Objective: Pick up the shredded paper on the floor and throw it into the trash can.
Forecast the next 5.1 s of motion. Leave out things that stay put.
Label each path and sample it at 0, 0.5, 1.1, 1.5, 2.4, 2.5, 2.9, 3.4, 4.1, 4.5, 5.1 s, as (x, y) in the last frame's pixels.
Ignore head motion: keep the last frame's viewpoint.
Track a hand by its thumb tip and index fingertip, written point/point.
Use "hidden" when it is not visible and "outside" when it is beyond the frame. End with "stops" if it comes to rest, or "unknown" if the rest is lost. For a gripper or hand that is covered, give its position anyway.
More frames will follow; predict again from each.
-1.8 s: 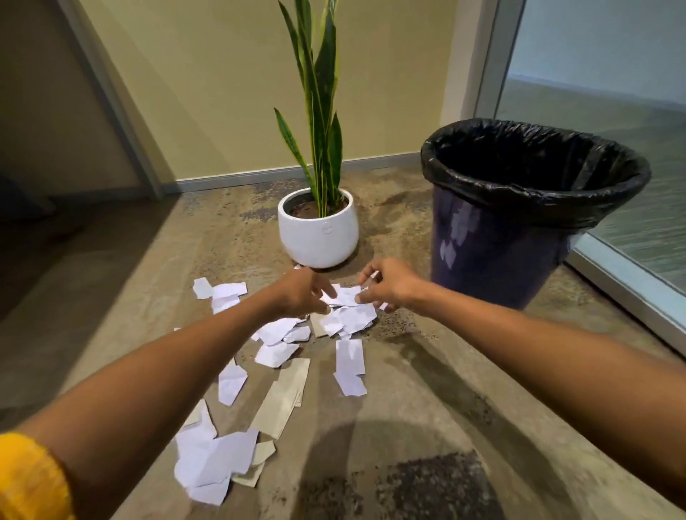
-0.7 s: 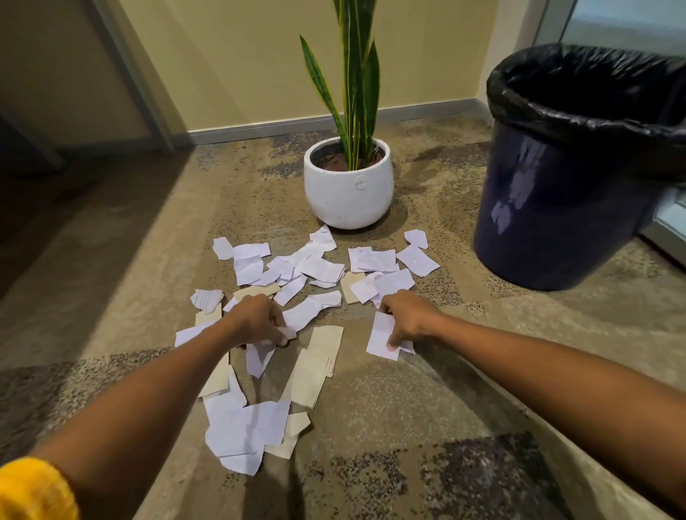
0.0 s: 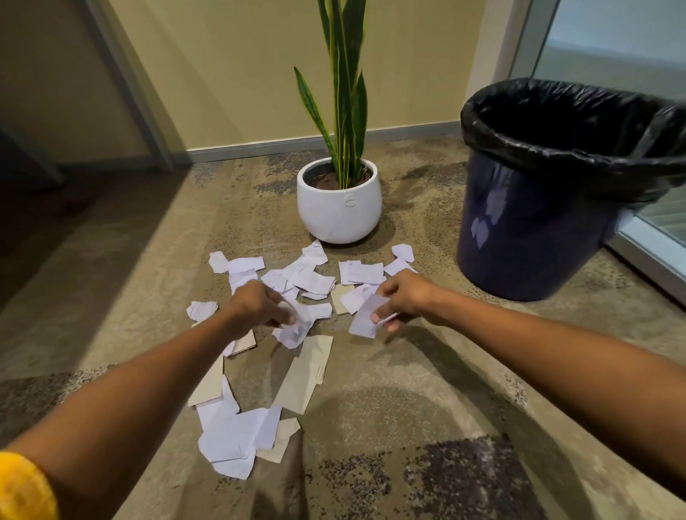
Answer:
white paper scraps: (369, 316) (474, 139) (595, 127) hidden hidden hidden hidden hidden hidden hidden hidden
white paper scraps: (293, 325) (428, 164) (579, 136) hidden hidden hidden hidden hidden hidden hidden hidden
white paper scraps: (241, 434) (241, 434) (241, 434) (241, 434) (241, 434) (241, 434) (246, 444) (272, 389) (358, 250) (506, 83) (588, 146)
white and beige paper scraps: (217, 404) (217, 404) (217, 404) (217, 404) (217, 404) (218, 406) (226, 417) (245, 377) (327, 268) (437, 150) hidden
left hand: (296, 318)/(293, 312) (418, 177)/(417, 173) (540, 156)/(544, 107) (504, 161)/(522, 131) (206, 442)/(236, 381) (204, 453)/(230, 373) (230, 441)/(237, 391) (261, 378)/(261, 364) (318, 264)/(323, 255) (419, 148)/(412, 144) (513, 139)/(520, 107)
right hand: (378, 320)/(379, 307) (467, 147)/(462, 139) (600, 119)/(601, 94) (573, 106)/(567, 93) (278, 397)/(264, 367) (264, 437)/(236, 400) (267, 441)/(250, 417) (298, 383)/(296, 371) (369, 245)/(380, 243) (524, 79)/(540, 83) (580, 88)/(586, 79)

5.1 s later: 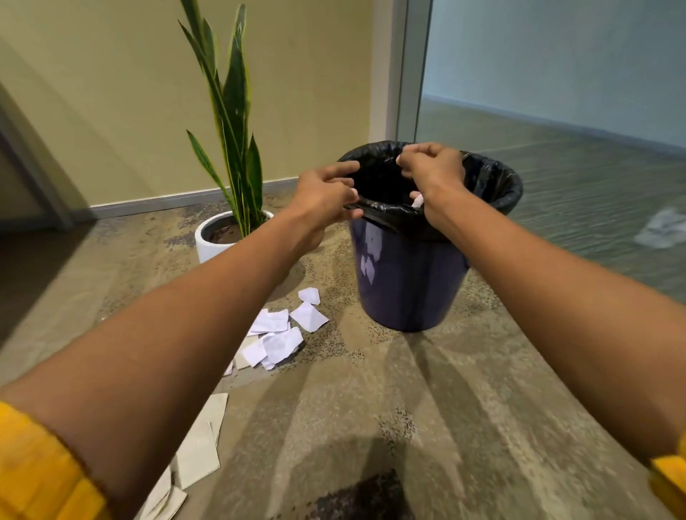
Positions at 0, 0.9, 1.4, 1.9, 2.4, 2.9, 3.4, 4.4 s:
long beige paper pieces: (200, 440) (200, 440) (192, 441) (198, 461) (209, 373) (238, 355) (255, 275) hidden
white paper piece: (123, 477) (123, 477) (123, 477) (126, 504) (130, 433) outside (216, 327) (393, 191)
folded beige paper scrap: (163, 499) (163, 499) (163, 499) (159, 508) (148, 499) (159, 509) (226, 342) hidden
left hand: (351, 199)/(357, 172) (214, 307)/(227, 293) (160, 493)/(169, 403) (177, 494)/(177, 469) (181, 413)/(186, 410) outside/(165, 476) (222, 326)/(227, 320) (372, 181)/(400, 153)
right hand: (399, 157)/(399, 151) (257, 262)/(254, 261) (185, 443)/(205, 395) (187, 458)/(187, 425) (216, 357)/(226, 356) (249, 343)/(239, 326) (268, 274)/(259, 245) (404, 157)/(404, 140)

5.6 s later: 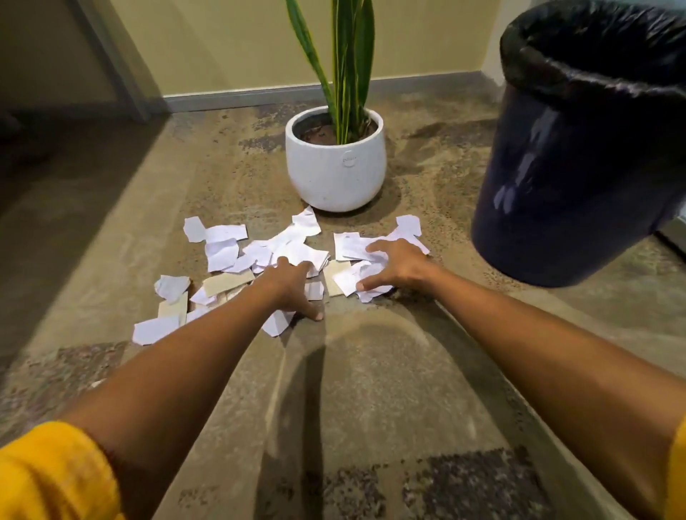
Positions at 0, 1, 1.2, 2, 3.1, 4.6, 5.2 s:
bunch of white paper scraps: (367, 276) (419, 186) (484, 99) (662, 53) (580, 363) (480, 293) outside
small white paper scrap: (312, 291) (364, 198) (418, 115) (656, 57) hidden hidden hidden
white paper piece: (278, 322) (278, 322) (278, 322) (278, 322) hidden (317, 333) (531, 32)
left hand: (322, 318)/(310, 268) (347, 186)/(346, 186) (388, 114)/(392, 112) (641, 30)/outside (481, 276)/(496, 266) (315, 349)/(310, 309) (483, 32)/(488, 39)
right hand: (357, 288)/(368, 249) (427, 181)/(421, 148) (484, 90)/(490, 46) outside (572, 351)/(573, 316) (453, 297)/(469, 278) outside

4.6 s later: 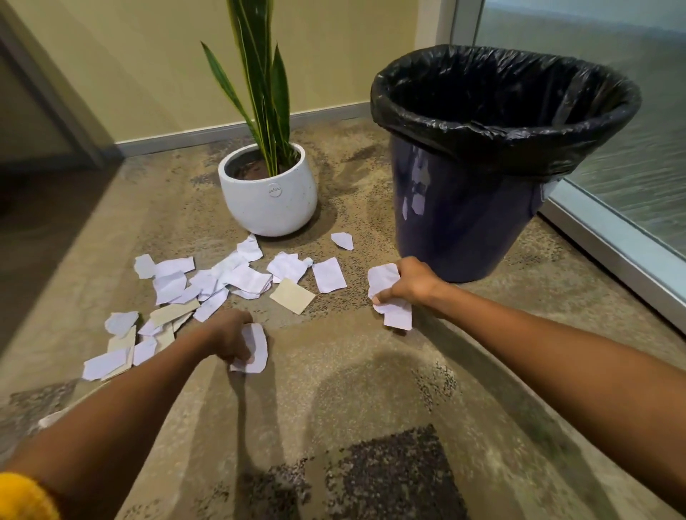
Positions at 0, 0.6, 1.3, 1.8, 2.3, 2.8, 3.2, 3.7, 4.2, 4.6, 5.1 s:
bunch of white paper scraps: (390, 295) (418, 62) hidden hidden hidden hidden hidden hidden hidden hidden hidden
white paper piece: (251, 348) (349, 98) hidden hidden hidden hidden hidden hidden hidden hidden hidden
white paper scraps: (329, 274) (329, 274) (329, 274) (329, 274) (328, 275) (325, 274) (330, 270) (327, 271) (318, 235) (364, 68) (487, 88)
white and beige paper scraps: (290, 282) (290, 282) (290, 282) (290, 282) (290, 282) (286, 283) (295, 293) (292, 301) (284, 280) (319, 126) (459, 60)
left hand: (253, 363)/(250, 328) (326, 93)/(334, 97) (412, 98)/(405, 72) (273, 230)/(288, 221) (302, 309)/(304, 274) (283, 295)/(283, 252) (292, 297)/(305, 285) (301, 309)/(286, 302) (293, 284)/(291, 271) (329, 106)/(313, 119) (471, 46)/(447, 31)
right hand: (370, 301)/(387, 282) (385, 60)/(411, 48) (439, 57)/(446, 43) (300, 219)/(302, 204) (321, 281)/(328, 232) (318, 289)/(322, 271) (315, 275)/(325, 252) (317, 277)/(317, 266) (314, 237)/(308, 231) (353, 57)/(350, 53) (484, 71)/(484, 48)

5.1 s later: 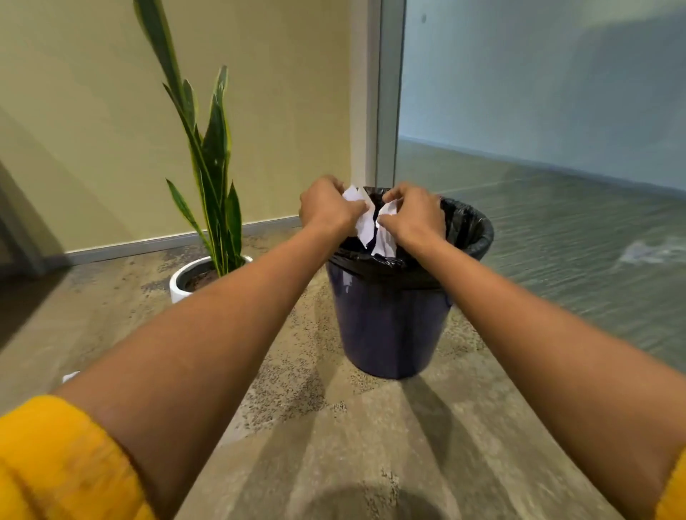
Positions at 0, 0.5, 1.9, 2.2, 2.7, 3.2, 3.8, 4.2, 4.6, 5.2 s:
beige cardboard pieces: outside outside outside outside outside outside (167, 237) (328, 200) hidden hidden
white and beige paper scraps: (66, 491) (66, 491) (65, 499) (63, 498) (54, 518) (86, 460) (252, 217) (374, 204) hidden hidden
left hand: (369, 205)/(351, 195) (307, 264)/(308, 233) outside/(21, 510) outside outside (2, 465)/outside (173, 219)/(177, 236) (317, 198)/(311, 207) (340, 213)/(335, 219) (177, 330)/(184, 328)
right hand: (384, 216)/(382, 201) (303, 237)/(296, 234) outside/(57, 503) (63, 511)/(74, 479) outside/(65, 480) (79, 460)/(86, 429) (261, 200)/(267, 207) (391, 186)/(392, 198) (385, 202)/(385, 210) (192, 319)/(189, 323)

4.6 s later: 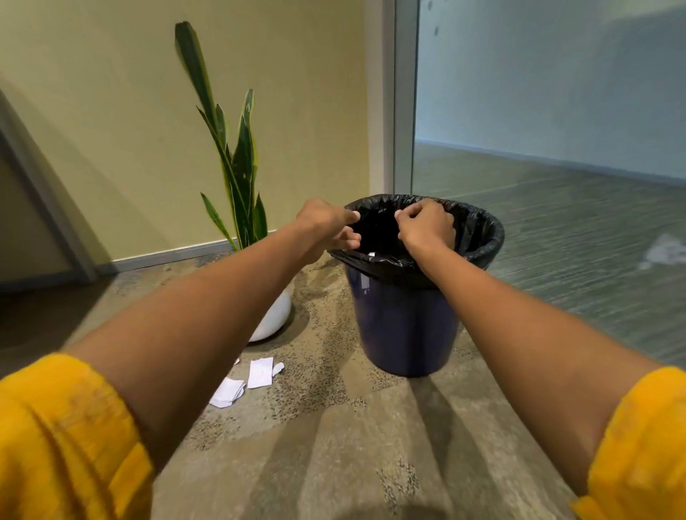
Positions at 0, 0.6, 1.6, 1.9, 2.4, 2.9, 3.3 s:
beige scrap with white paper strip: (138, 427) (138, 427) (152, 416) (166, 399) (174, 338) (290, 239) (372, 242)
white paper scraps: (227, 392) (227, 392) (209, 387) (212, 398) (237, 344) (335, 214) (390, 234)
crumpled lined paper scrap: (93, 445) (93, 445) (111, 449) (118, 450) (111, 446) hidden hidden
left hand: (355, 220)/(351, 226) (213, 326)/(220, 325) (144, 423)/(147, 410) (148, 418)/(151, 413) (172, 342)/(175, 346) (272, 234)/(275, 241) (352, 220)/(348, 223)
right hand: (398, 209)/(398, 216) (226, 317)/(224, 321) (198, 410)/(213, 378) (218, 407)/(215, 394) (228, 342)/(239, 336) (340, 199)/(343, 212) (390, 197)/(405, 208)

